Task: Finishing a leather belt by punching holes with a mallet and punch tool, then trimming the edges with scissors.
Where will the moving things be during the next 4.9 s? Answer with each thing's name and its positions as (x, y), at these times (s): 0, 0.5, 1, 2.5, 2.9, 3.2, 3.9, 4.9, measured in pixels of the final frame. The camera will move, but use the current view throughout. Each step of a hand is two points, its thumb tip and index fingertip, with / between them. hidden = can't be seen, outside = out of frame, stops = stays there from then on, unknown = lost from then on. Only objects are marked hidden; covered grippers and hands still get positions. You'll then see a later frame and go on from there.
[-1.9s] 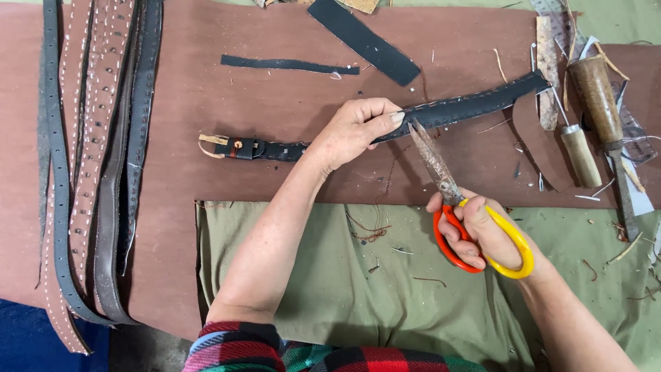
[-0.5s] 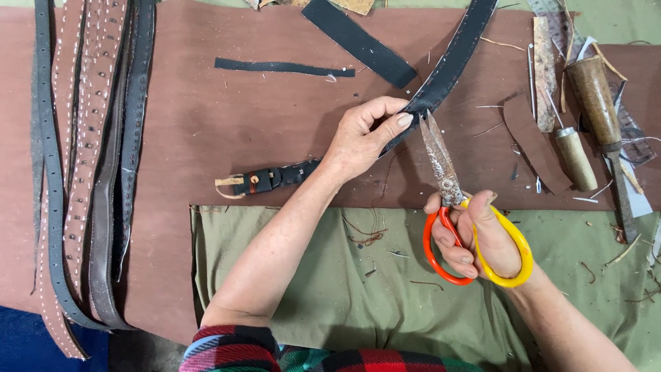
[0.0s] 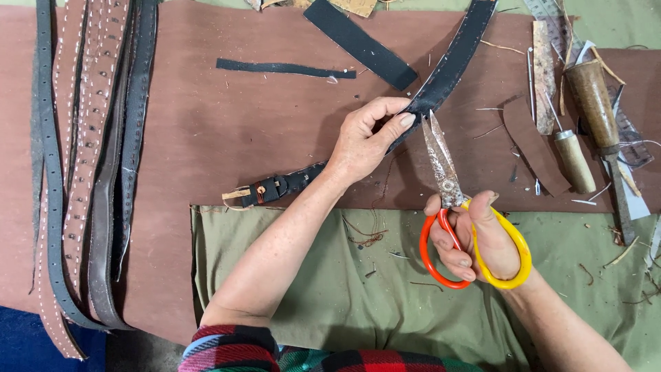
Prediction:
black leather belt with buckle: (416, 111) (418, 110) (418, 112) (417, 114) (419, 120) (420, 118) (423, 118) (428, 124)
scissors with red and yellow handles: (450, 192) (449, 191) (448, 191) (454, 194) (481, 193) (460, 200) (452, 198) (464, 193)
left hand: (412, 115)/(417, 105) (413, 116)/(417, 105) (413, 119)/(418, 111) (410, 116)/(418, 117) (409, 124)/(418, 121) (412, 124)/(420, 117) (419, 124)/(424, 113) (422, 131)/(428, 123)
right hand: (491, 190)/(424, 207) (488, 189)/(423, 208) (477, 189)/(422, 207) (488, 193)/(437, 218) (549, 195)/(462, 223) (518, 206)/(443, 236) (492, 200)/(428, 215) (463, 201)/(454, 223)

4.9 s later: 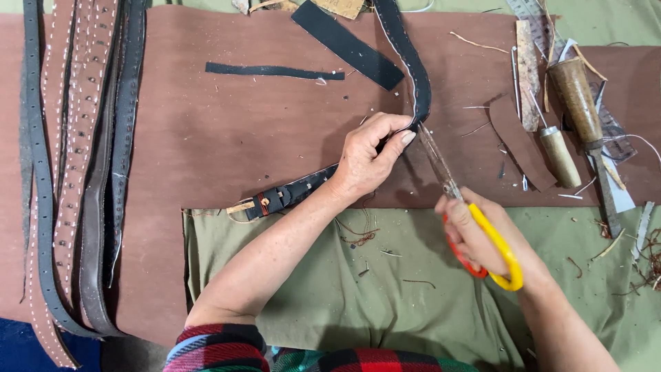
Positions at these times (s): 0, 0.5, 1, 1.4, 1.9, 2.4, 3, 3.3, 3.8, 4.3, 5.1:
black leather belt with buckle: (415, 124) (414, 125) (408, 123) (407, 124) (408, 127) (404, 133) (406, 130) (406, 130) (408, 134) stops
scissors with red and yellow handles: (453, 191) (453, 192) (448, 196) (451, 195) (454, 198) stops
left hand: (409, 130)/(415, 123) (409, 132)/(415, 124) (402, 126)/(408, 122) (404, 124)/(410, 121) (403, 128)/(412, 123) (397, 134)/(406, 134) (397, 133)/(408, 129) (398, 133)/(408, 130) (400, 133)/(408, 135) (403, 133)/(402, 145) (401, 130)/(396, 146)
right hand: (452, 199)/(444, 221) (462, 192)/(438, 220) (474, 194)/(429, 222) (466, 198)/(436, 222) (472, 199)/(439, 224) (469, 206)/(443, 235) (487, 215)/(445, 227) (481, 213)/(443, 225) (449, 232)/(458, 222) (429, 241)/(474, 226) (430, 231)/(470, 222)

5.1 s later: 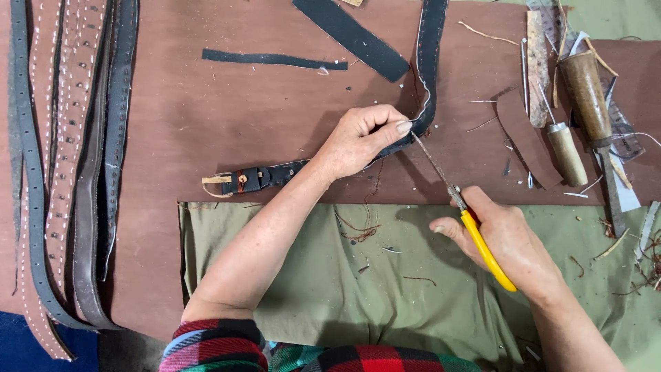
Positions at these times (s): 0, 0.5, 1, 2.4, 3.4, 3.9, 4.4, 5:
left hand: (407, 124)/(401, 141) (404, 121)/(399, 137) (403, 123)/(406, 139) (408, 138)/(414, 136) (408, 140)/(413, 139) (409, 138)/(417, 131) (410, 138)/(418, 131) (407, 145)/(407, 149)
right hand: (434, 228)/(475, 220) (440, 216)/(475, 216) (448, 218)/(463, 214) (449, 212)/(475, 214) (464, 228)/(454, 217) (470, 231)/(455, 219) (465, 229)/(455, 220) (455, 239)/(481, 226)

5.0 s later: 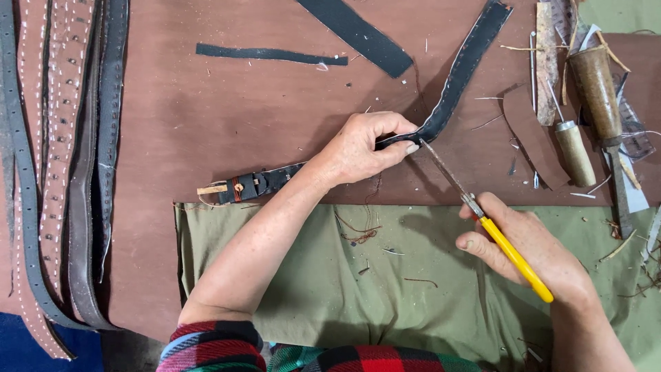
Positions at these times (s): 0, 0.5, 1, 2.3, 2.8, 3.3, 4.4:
left hand: (410, 145)/(410, 149) (411, 151)/(412, 154) (411, 142)/(410, 149) (410, 130)/(409, 148) (414, 154)/(402, 156) (416, 152)/(409, 154) (421, 141)/(425, 130)
right hand: (458, 240)/(486, 227) (464, 237)/(469, 231) (465, 230)/(464, 227) (464, 231)/(459, 223) (459, 235)/(460, 224) (455, 228)/(466, 225) (465, 214)/(447, 220)

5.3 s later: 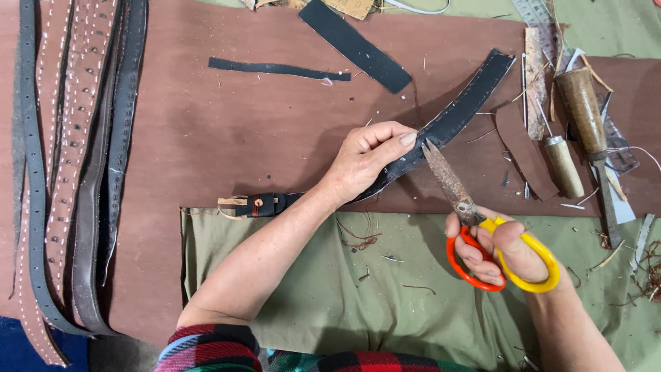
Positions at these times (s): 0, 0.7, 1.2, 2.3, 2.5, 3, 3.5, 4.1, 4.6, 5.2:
scissors with red and yellow handles: (466, 210) (471, 213) (464, 211) (477, 211) (465, 222) (456, 220) (456, 217) (451, 215) (452, 215) (446, 223)
left hand: (411, 138)/(420, 148) (403, 129)/(408, 139) (409, 136)/(410, 150) (403, 127)/(410, 137) (409, 139)/(414, 140) (408, 143)/(415, 131) (413, 148)/(416, 131) (411, 151)/(412, 136) (413, 152)/(413, 140) (412, 156)/(413, 145)
right hand: (521, 229)/(450, 236) (493, 230)/(457, 240) (517, 229)/(448, 237) (532, 229)/(463, 243) (525, 243)/(449, 250) (507, 238)/(438, 248) (513, 231)/(442, 255) (502, 224)/(436, 248) (499, 226)/(435, 247) (473, 234)/(425, 246)

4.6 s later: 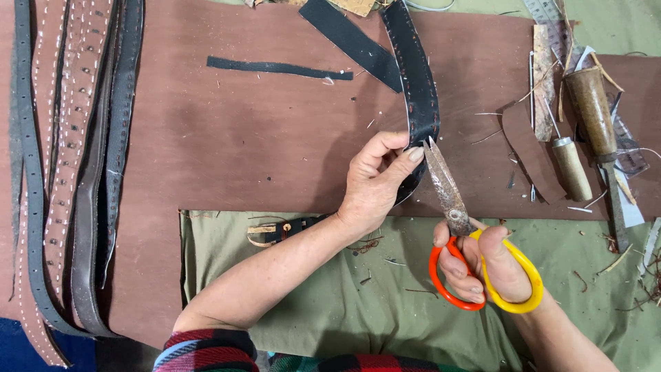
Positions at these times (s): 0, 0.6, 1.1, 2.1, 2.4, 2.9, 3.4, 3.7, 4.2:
black leather belt with buckle: (418, 145) (423, 146) (419, 148) (422, 149) (423, 150) (423, 149) (419, 155) (413, 159) (406, 165)
scissors with red and yellow handles: (456, 218) (451, 226) (448, 223) (454, 223) (460, 221) (468, 220) (468, 223) (466, 227) (460, 234)
left hand: (418, 154)/(418, 141) (417, 157)/(417, 146) (410, 149)/(414, 140) (412, 150)/(420, 143) (414, 149)/(422, 145) (414, 145)/(424, 140) (411, 149)/(419, 148) (407, 153)/(411, 160) (401, 161)/(403, 166)
right hand: (505, 230)/(439, 250) (479, 238)/(429, 249) (467, 232)/(427, 243) (474, 233)/(435, 247) (476, 234)/(442, 249) (482, 233)/(449, 245) (479, 235)/(452, 246) (487, 240)/(450, 253) (477, 245)/(445, 258)

